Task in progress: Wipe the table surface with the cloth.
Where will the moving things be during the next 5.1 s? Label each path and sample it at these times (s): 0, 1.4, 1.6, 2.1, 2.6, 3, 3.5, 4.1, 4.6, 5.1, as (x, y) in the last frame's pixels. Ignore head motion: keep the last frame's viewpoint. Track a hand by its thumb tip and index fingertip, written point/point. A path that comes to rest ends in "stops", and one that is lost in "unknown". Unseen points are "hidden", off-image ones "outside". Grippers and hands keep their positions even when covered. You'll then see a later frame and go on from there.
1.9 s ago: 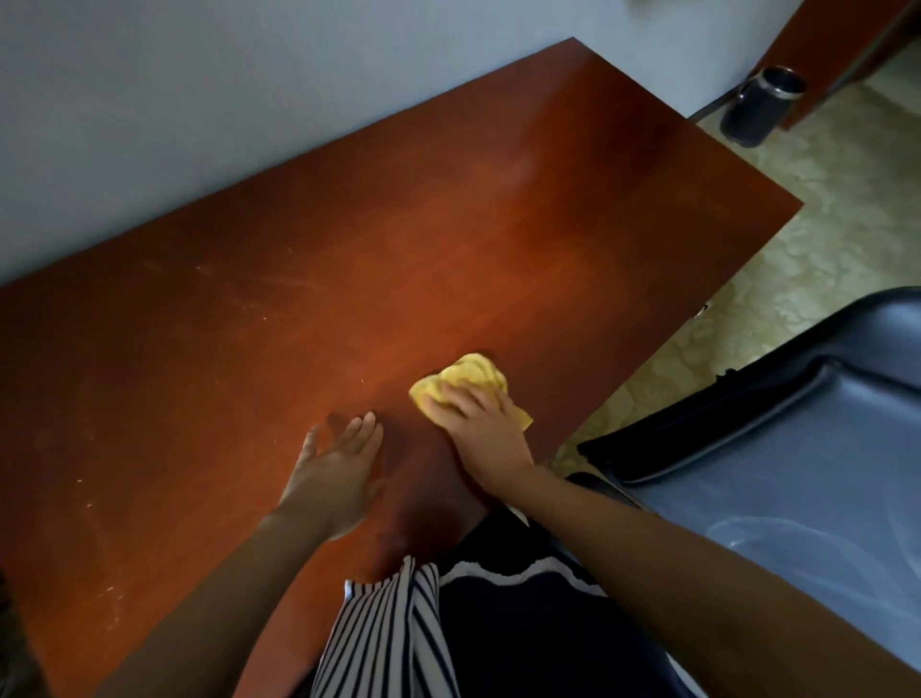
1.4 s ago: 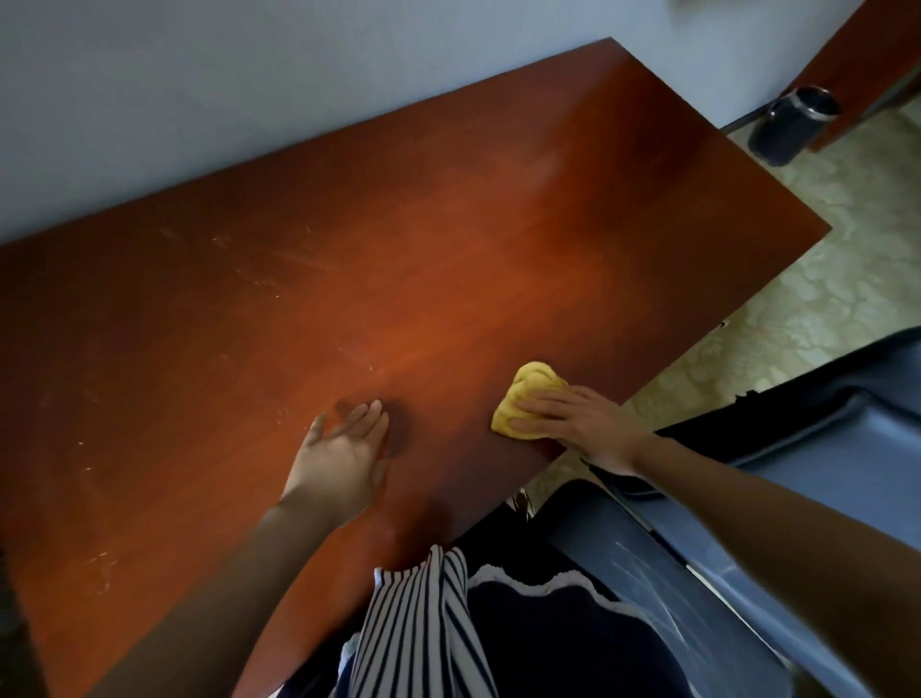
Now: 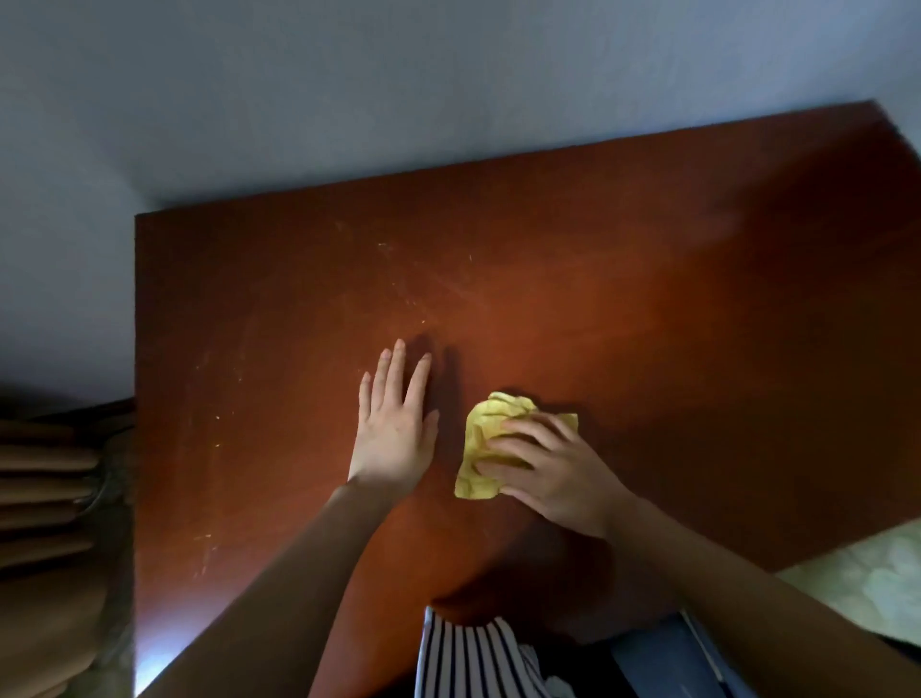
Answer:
yellow cloth: (501, 442) (496, 284) (520, 263) (516, 149) (459, 240) (541, 246) (558, 145) (403, 211) (488, 196) (356, 181)
left hand: (431, 402)/(422, 347) (455, 332)/(417, 299) (455, 333)/(418, 303) (457, 336)/(422, 305) (454, 333)/(420, 302) (455, 336)/(428, 304) stops
right hand: (503, 484)/(482, 465) (494, 313)/(474, 298) (525, 289)/(508, 276) (503, 161)/(501, 143) (451, 268)/(436, 252) (542, 267)/(529, 253) (539, 152)/(540, 133) (397, 235)/(372, 219) (491, 218)/(477, 203) (342, 199)/(322, 185)

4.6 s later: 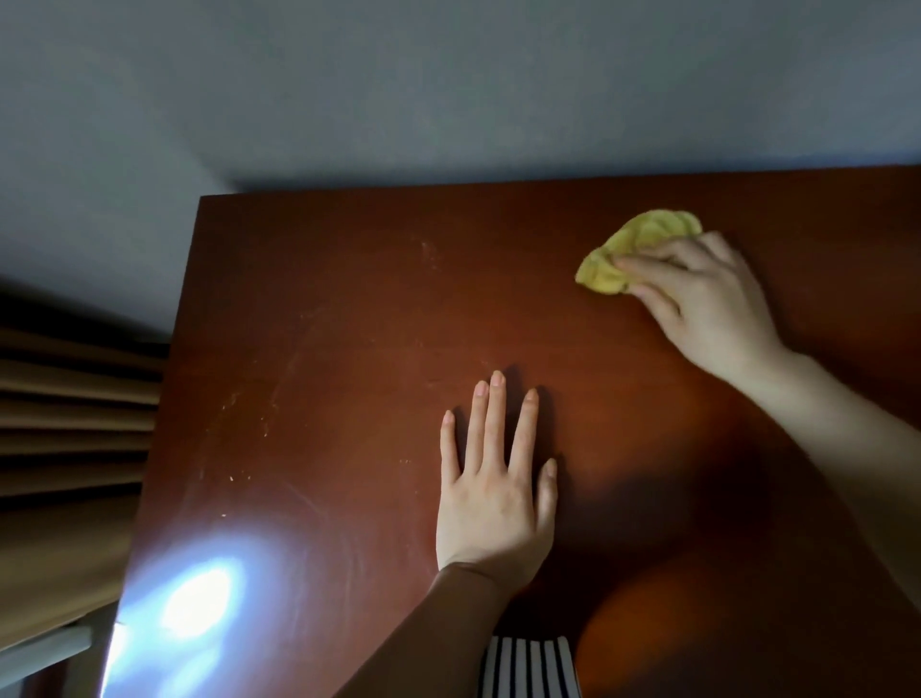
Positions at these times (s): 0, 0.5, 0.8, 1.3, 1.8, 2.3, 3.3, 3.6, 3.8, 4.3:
yellow cloth: (642, 249) (457, 196) (432, 264) (708, 277) (734, 193) (594, 276) (515, 509) (482, 350) (451, 258) (408, 324)
left hand: (544, 457)/(522, 393) (541, 457)/(517, 393) (528, 454)/(505, 390) (533, 452)/(510, 387) (533, 452)/(512, 389) (562, 475)/(508, 382) (363, 567)/(344, 417) (366, 573)/(362, 407) stops
right hand: (638, 281)/(622, 254) (432, 219)/(413, 193) (424, 301)/(396, 279) (691, 321)/(678, 282) (707, 225)/(699, 189) (577, 319)/(556, 288) (495, 549)/(481, 513) (473, 389)/(456, 358) (436, 289)/(424, 259) (404, 367)/(382, 341)

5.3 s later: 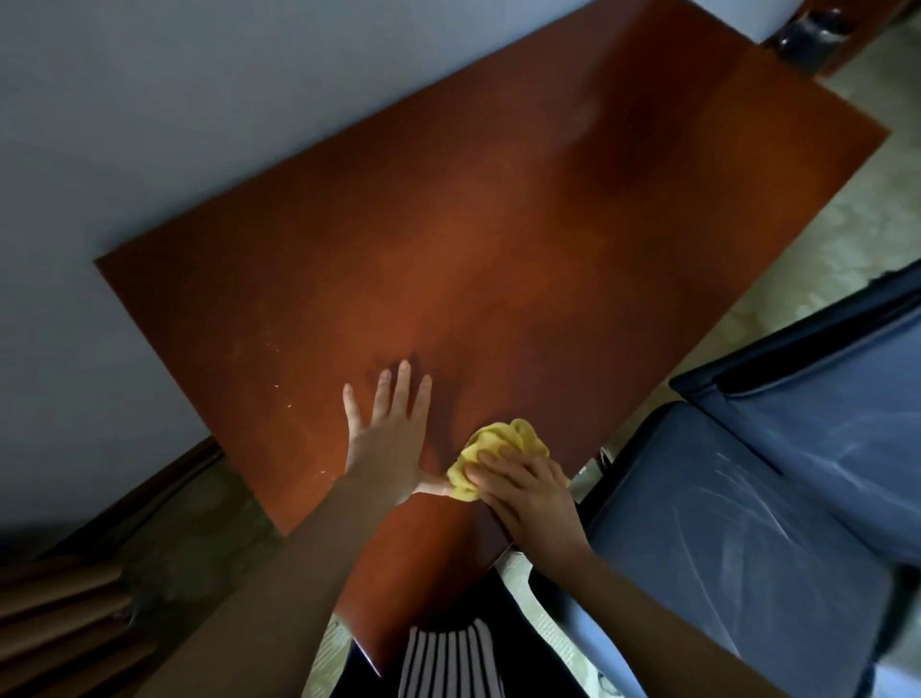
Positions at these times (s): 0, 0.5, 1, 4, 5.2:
yellow cloth: (498, 456) (563, 338) (590, 308) (277, 472) (600, 357)
left hand: (459, 487)/(424, 369) (462, 486)/(458, 368) (466, 481)/(456, 368) (355, 672)/(230, 634) (390, 590)/(270, 503)
right hand: (485, 492)/(469, 473) (565, 372)/(549, 351) (570, 320)/(565, 302) (296, 493)/(261, 493) (597, 382)/(586, 355)

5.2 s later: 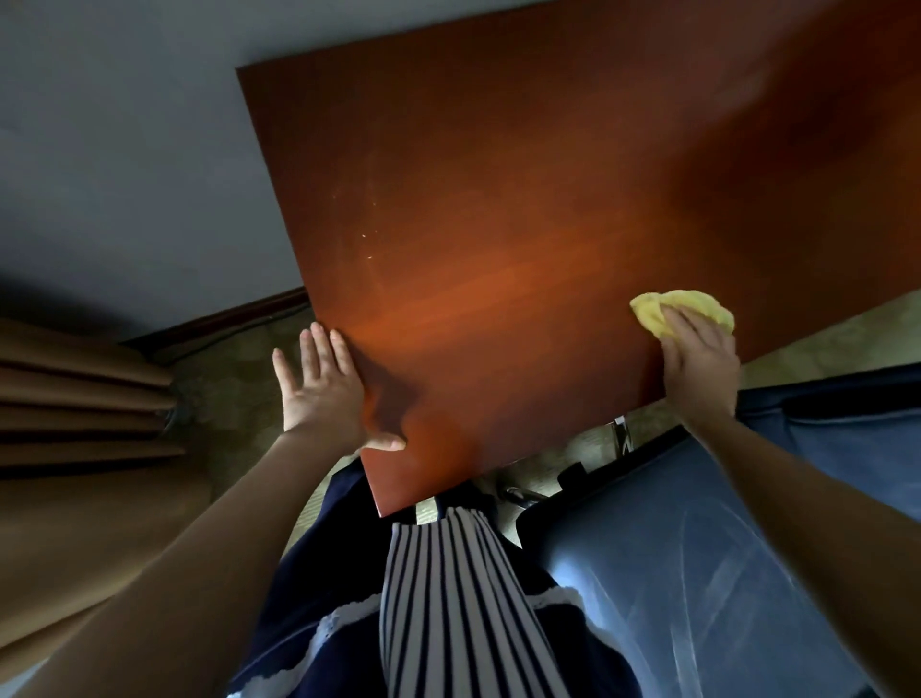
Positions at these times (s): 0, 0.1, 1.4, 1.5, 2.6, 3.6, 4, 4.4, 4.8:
yellow cloth: (682, 314) (693, 315) (539, 336) (514, 309) (439, 369) (337, 150) (401, 244) (441, 156) (364, 101)
left hand: (405, 444)/(325, 328) (407, 443)/(327, 327) (384, 373)/(337, 322) (352, 354)/(334, 317) (360, 321)/(290, 280) (421, 307)/(290, 286) stops
right hand: (669, 337)/(667, 309) (673, 333)/(679, 304) (550, 362)/(518, 348) (524, 333)/(491, 319) (477, 391)/(429, 400) (343, 177)/(307, 158) (431, 264)/(384, 267) (465, 181)/(426, 169) (367, 117)/(338, 104)

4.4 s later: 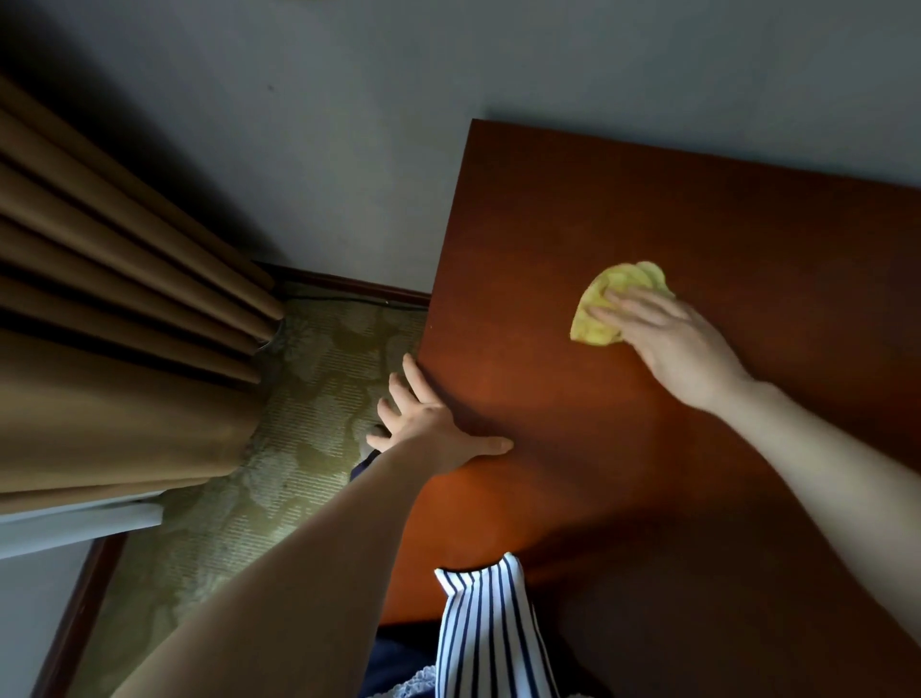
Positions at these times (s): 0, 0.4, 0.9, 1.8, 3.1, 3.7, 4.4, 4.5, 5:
yellow cloth: (619, 301) (570, 206) (462, 316) (664, 290) (497, 389) (489, 179) (510, 227) (514, 269) (645, 332)
left hand: (511, 446)/(403, 351) (511, 445)/(402, 353) (508, 444)/(397, 354) (508, 443)/(396, 354) (442, 303)/(417, 282) (456, 274)/(427, 254) (448, 272)/(424, 249) (452, 273)/(428, 249) (520, 286)/(507, 242)
right hand: (630, 337)/(595, 305) (564, 223)/(543, 197) (462, 350)/(422, 326) (648, 315)/(637, 279) (490, 424)/(461, 400) (476, 204)/(458, 178) (490, 264)/(478, 230) (495, 307)/(482, 277) (641, 369)/(615, 333)

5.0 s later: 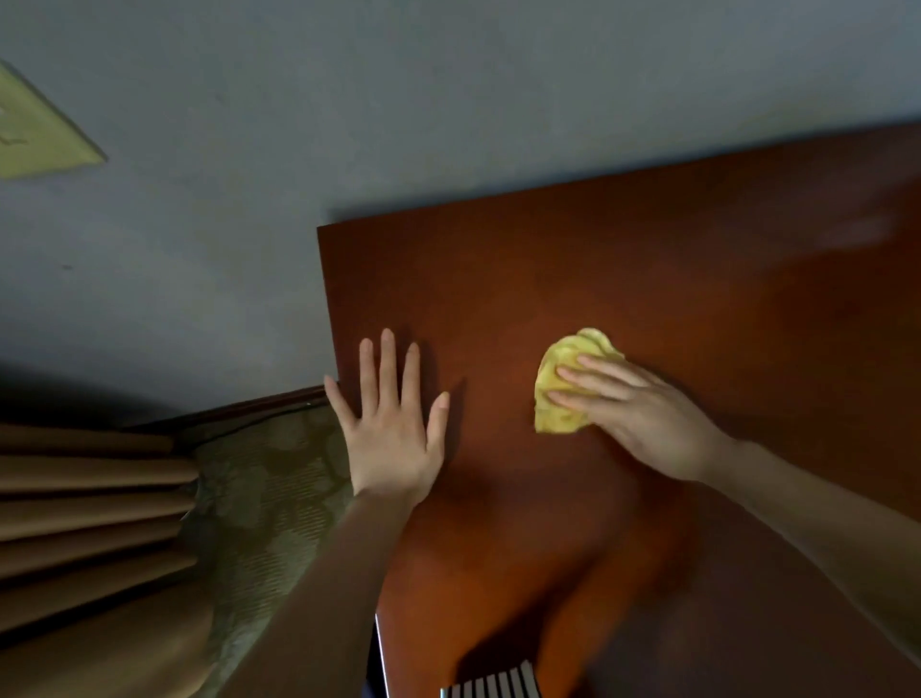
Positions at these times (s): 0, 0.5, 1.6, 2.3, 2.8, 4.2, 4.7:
yellow cloth: (576, 379) (573, 213) (601, 265) (433, 238) (510, 368) (571, 404) (535, 268)
left hand: (439, 391)/(406, 344) (426, 380)/(384, 333) (422, 378)/(387, 330) stops
right hand: (588, 415)/(549, 390) (556, 232)/(545, 200) (602, 297)/(577, 264) (427, 265)/(396, 237) (513, 410)/(483, 389) (578, 448)/(538, 430) (546, 294)/(519, 280)

